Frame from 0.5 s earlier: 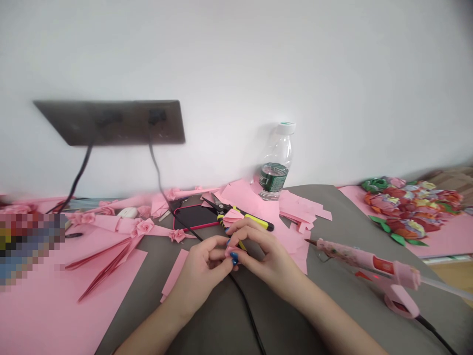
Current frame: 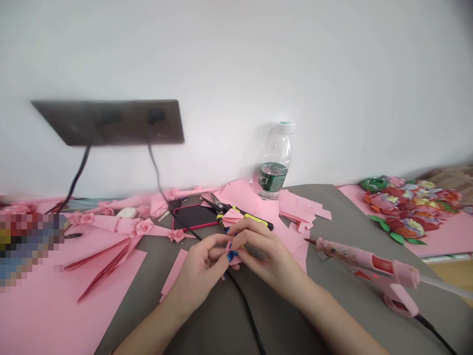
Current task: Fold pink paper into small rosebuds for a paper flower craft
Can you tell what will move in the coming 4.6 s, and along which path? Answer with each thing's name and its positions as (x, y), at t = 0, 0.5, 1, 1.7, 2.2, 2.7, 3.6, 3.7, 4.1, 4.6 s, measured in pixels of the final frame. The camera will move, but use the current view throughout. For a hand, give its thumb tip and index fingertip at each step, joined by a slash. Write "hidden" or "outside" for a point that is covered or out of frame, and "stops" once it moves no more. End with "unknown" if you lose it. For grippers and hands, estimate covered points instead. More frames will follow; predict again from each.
small folded pink paper rosebud: (233, 256) (233, 252) (229, 244) (230, 248) (232, 251) (235, 251) (230, 245) stops
left hand: (236, 253)/(238, 244) (230, 244)/(234, 239) (231, 240)/(230, 239) (236, 246)/(228, 250) (241, 251)/(228, 256) (242, 251)/(231, 261) (235, 247)/(226, 255) (235, 247)/(227, 251) (236, 247)/(232, 251) (239, 250)/(232, 252)
right hand: (237, 246)/(232, 254) (244, 241)/(233, 253) (238, 239)/(239, 243) (232, 242)/(236, 248) (236, 240)/(240, 252) (238, 235)/(241, 252) (238, 240)/(241, 250) (237, 242)/(240, 251) (235, 241)/(235, 248) (238, 241)/(235, 253)

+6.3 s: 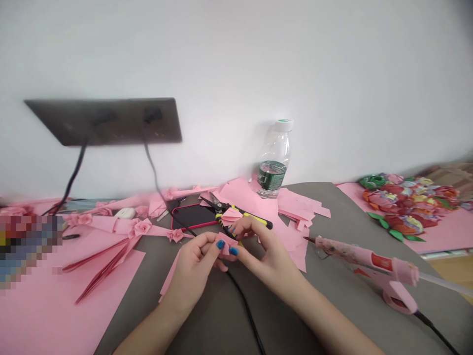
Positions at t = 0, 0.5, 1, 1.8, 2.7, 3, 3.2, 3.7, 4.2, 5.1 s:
small folded pink paper rosebud: (227, 247) (225, 243) (227, 252) (223, 246) (223, 243) (224, 245) (225, 247) (233, 256) (234, 260) (226, 248)
left hand: (229, 238)/(233, 243) (227, 241)/(230, 241) (230, 252)/(227, 256) (225, 242)/(219, 246) (226, 242)/(224, 243) (226, 245)/(219, 242) (227, 248)/(217, 245) (237, 252)/(214, 249) (240, 258)/(218, 256) (231, 247)/(219, 248)
right hand: (233, 240)/(237, 238) (232, 240)/(235, 246) (234, 246)/(237, 261) (234, 246)/(228, 250) (230, 242)/(234, 249) (231, 241)/(235, 249) (233, 239)/(233, 250) (239, 238)/(222, 243) (230, 247)/(227, 256) (230, 249)/(219, 250)

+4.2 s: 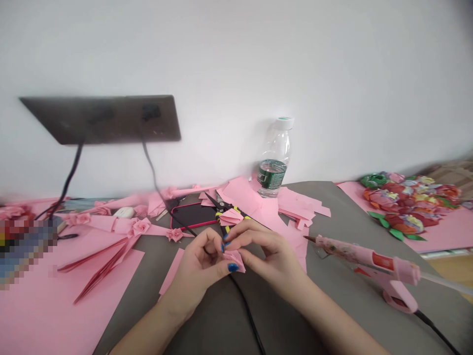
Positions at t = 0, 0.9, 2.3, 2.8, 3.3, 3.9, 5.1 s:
small folded pink paper rosebud: (234, 259) (226, 248) (226, 243) (223, 245) (224, 247) (227, 247) (229, 245)
left hand: (239, 258)/(217, 255) (230, 247)/(218, 248) (228, 245)/(228, 246) (228, 245)/(229, 251) (227, 248)/(224, 258) (227, 244)/(219, 258) (226, 244)/(225, 248)
right hand: (229, 247)/(227, 255) (230, 248)/(219, 249) (232, 242)/(234, 249) (233, 243)/(222, 242) (230, 246)/(222, 249) (231, 245)/(221, 247) (231, 241)/(230, 247)

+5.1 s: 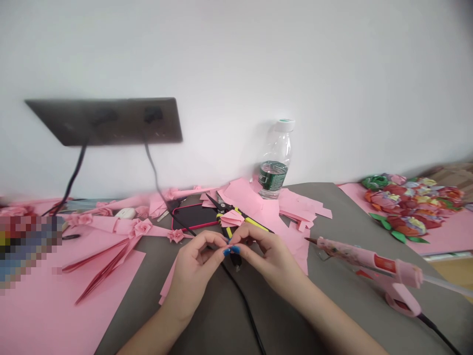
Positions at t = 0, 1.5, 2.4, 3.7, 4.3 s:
right hand: (232, 242)/(231, 248) (232, 240)/(239, 243) (237, 245)/(236, 251) (237, 248)/(235, 254) (237, 250)/(238, 260)

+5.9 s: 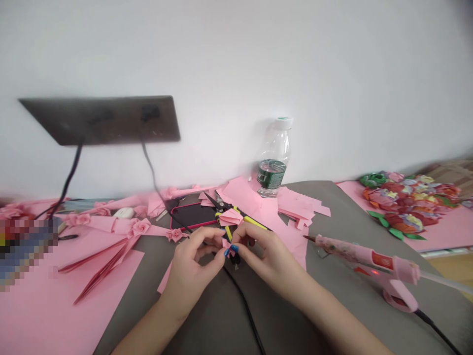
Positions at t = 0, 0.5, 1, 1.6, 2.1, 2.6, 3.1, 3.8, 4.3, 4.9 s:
left hand: (223, 248)/(227, 237) (223, 247)/(226, 243) (224, 246)/(219, 240) (224, 242)/(219, 233) (228, 244)/(214, 238) (223, 241)/(216, 243) (224, 240)/(223, 243) (225, 244)/(219, 239) (220, 243)/(224, 249) (224, 244)/(217, 244)

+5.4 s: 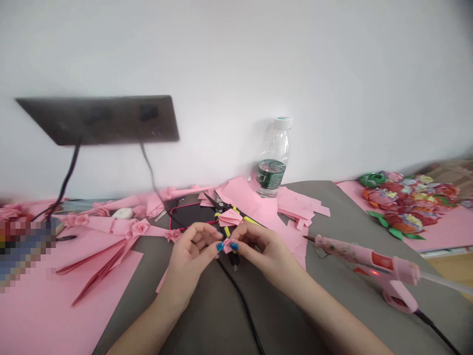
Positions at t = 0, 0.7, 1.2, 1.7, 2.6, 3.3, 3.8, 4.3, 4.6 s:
left hand: (223, 240)/(215, 234) (224, 241)/(215, 236) (218, 244)/(220, 243) (219, 241)/(215, 237) (222, 235)/(219, 232) (230, 243)/(229, 250) (225, 241)/(220, 242) (224, 236)/(225, 233) (223, 238)/(224, 227)

